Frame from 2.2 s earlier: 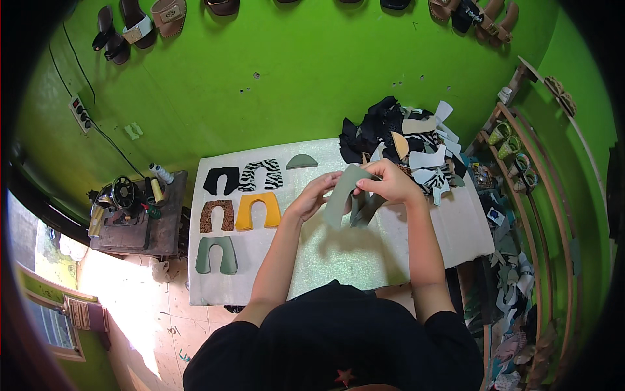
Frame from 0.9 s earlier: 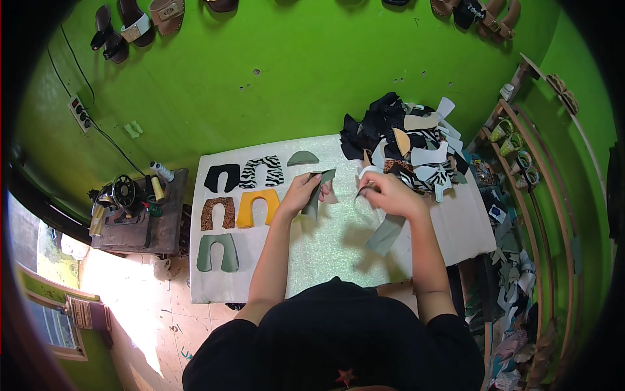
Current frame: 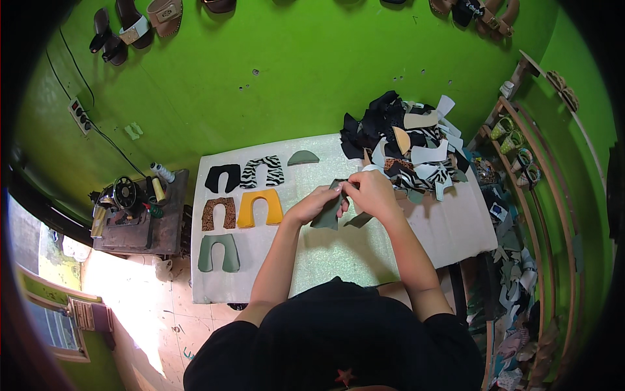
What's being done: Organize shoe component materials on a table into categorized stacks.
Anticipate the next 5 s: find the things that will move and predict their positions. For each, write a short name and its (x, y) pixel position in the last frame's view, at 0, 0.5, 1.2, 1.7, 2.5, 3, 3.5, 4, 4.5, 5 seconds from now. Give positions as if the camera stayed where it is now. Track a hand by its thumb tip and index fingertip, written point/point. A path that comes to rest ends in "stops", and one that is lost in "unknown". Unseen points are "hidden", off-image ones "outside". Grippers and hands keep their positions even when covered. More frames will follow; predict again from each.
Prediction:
green U-shaped shoe upper: (328, 210) (326, 209) (325, 212) (338, 195) (338, 190) (334, 182) (329, 190) (330, 190) (337, 188) (325, 196)
left hand: (339, 185)/(346, 201) (336, 188)/(342, 204) (340, 198)/(349, 212) (325, 184)/(326, 194) (323, 186)/(328, 185) (320, 178)/(326, 180) (322, 183)/(322, 189) (318, 203)/(315, 194) (326, 186)/(322, 191) (324, 197)/(323, 199)
right hand: (345, 186)/(352, 190) (342, 189)/(344, 185) (339, 194)/(341, 191) (346, 203)/(351, 189) (349, 183)/(347, 188) (351, 186)/(354, 188) (338, 195)/(333, 183) (345, 191)/(344, 187) (345, 197)/(346, 193) (335, 205)/(332, 198)

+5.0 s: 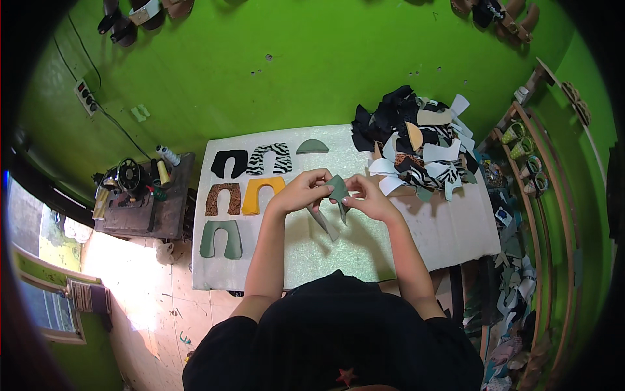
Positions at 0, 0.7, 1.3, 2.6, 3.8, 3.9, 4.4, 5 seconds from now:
green U-shaped shoe upper: (336, 188) (268, 215) (221, 231) stops
left hand: (333, 188)/(332, 190) (257, 231)/(261, 231) (212, 233)/(207, 229) (223, 245)/(217, 227) (358, 214)/(354, 193) (372, 208)/(368, 188) (420, 183)/(420, 164) (433, 174)/(433, 149)
right hand: (343, 197)/(340, 190) (281, 207)/(283, 206) (239, 236)/(244, 235) (240, 255)/(233, 233) (386, 195)/(383, 191) (409, 188)/(407, 184) (449, 149)/(453, 149) (463, 137)/(462, 127)

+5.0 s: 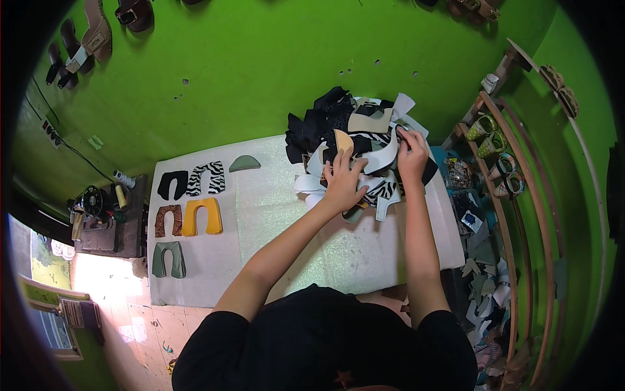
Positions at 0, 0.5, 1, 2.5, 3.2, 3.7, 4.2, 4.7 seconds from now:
zebra-print shoe upper with white backing: (381, 156) (370, 146) (304, 153) (297, 195) hidden hidden hidden hidden
zebra-print shoe upper with green edge: (377, 187) (377, 187) (356, 186) (342, 182) (274, 194) (235, 208) (181, 210) (181, 204)
left hand: (366, 188)/(365, 159) (355, 149)/(352, 136) (292, 148)/(293, 149) (281, 167)/(304, 173) (274, 208)/(271, 180) (233, 223)/(236, 193) (186, 226)/(185, 188) (189, 217)/(193, 196)
right hand: (403, 141)/(401, 130) (386, 151)/(395, 128) (388, 196)/(386, 183) (347, 194)/(365, 190) (322, 217)/(331, 206) (259, 199)/(258, 183) (217, 199)/(216, 185) (209, 196)/(213, 174)

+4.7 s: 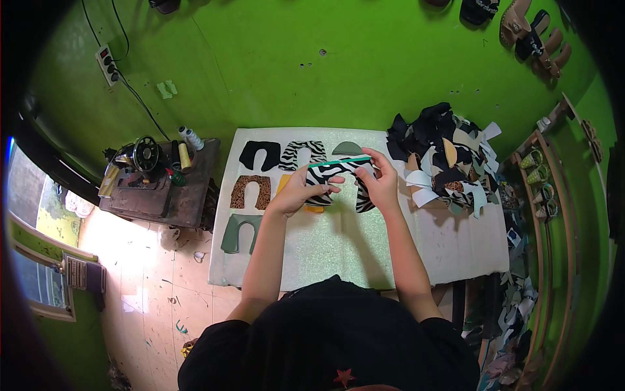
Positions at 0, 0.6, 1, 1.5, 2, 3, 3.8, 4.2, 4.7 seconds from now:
zebra-print shoe upper with green edge: (337, 170) (310, 169) (304, 150) stops
left hand: (326, 187)/(330, 166) (293, 174)/(296, 168) (290, 161)/(288, 153) (296, 163)/(286, 153) (298, 166)/(293, 153) (300, 171)/(291, 159) (376, 205)/(375, 194) (423, 208)/(423, 197) (452, 198)/(449, 189)
right hand: (356, 169)/(363, 149) (326, 175)/(327, 172) (320, 153)/(324, 150) (318, 159)/(326, 156) (312, 167)/(326, 159) (317, 177)/(331, 165) (398, 207)/(402, 197) (459, 205)/(461, 196) (472, 201)/(479, 195)

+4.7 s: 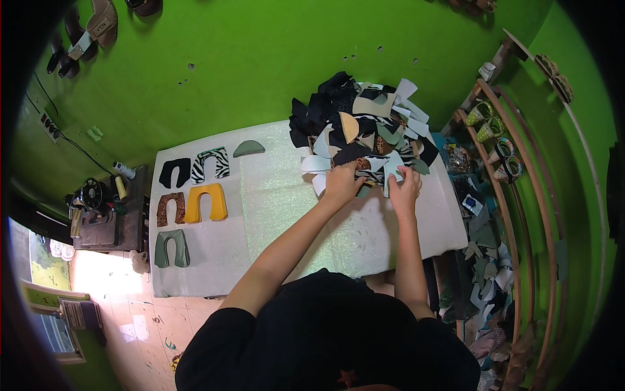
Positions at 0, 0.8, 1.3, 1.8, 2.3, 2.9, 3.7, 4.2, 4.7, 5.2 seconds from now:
green U-shaped shoe upper: (389, 135) (385, 134) (394, 129) (406, 120) (353, 157) (328, 178) (283, 208) (219, 215) stops
green U-shaped shoe upper: hidden hidden hidden hidden hidden (319, 155) (242, 205) (234, 241) (229, 241) hidden
left hand: (362, 178)/(357, 169) (355, 184)/(354, 178) (361, 170)/(359, 166) (367, 137)/(378, 139) (345, 141)/(347, 140) (317, 159)/(324, 156) (242, 188)/(242, 189) (208, 194)/(228, 201) (206, 221)/(227, 205) (221, 217)/(224, 214)
right hand: (392, 176)/(400, 168) (389, 137)/(396, 142) (407, 126)/(410, 133) (424, 117)/(419, 113) (366, 175)/(366, 184) (344, 187)/(345, 173) (279, 202)/(282, 200) (240, 196)/(242, 197) (250, 196)/(251, 195) (256, 198)/(256, 198)

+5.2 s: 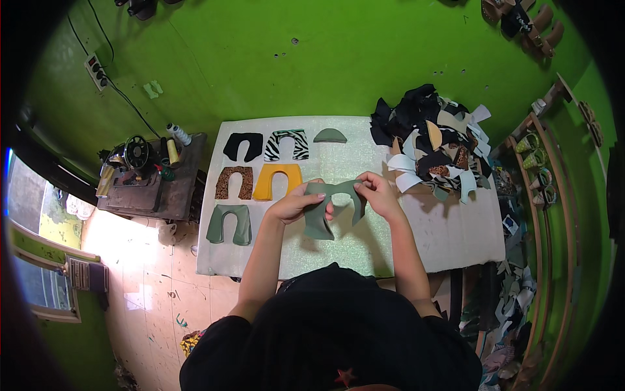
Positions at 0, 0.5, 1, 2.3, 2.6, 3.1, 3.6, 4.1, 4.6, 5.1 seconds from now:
green U-shaped shoe upper: (331, 192) (318, 189) (330, 189) (324, 200) (322, 193) (289, 200) (271, 205) (248, 209) (236, 216) (234, 216)
left hand: (325, 196)/(325, 194) (321, 191)/(320, 192) (312, 199)/(304, 189) (322, 201)/(319, 199) (309, 211)/(316, 201) (262, 219)/(288, 222) (253, 206)/(273, 209) (231, 221)/(235, 217) (221, 222)/(218, 218) (219, 224)/(213, 219)
right hand: (356, 184)/(355, 184) (336, 201)/(337, 198) (346, 192)/(348, 181) (331, 198)/(327, 192) (328, 194)/(326, 193) (297, 199)/(295, 198) (294, 195)/(294, 191) (264, 203)/(267, 202) (250, 221)/(254, 218) (248, 219)/(255, 218)

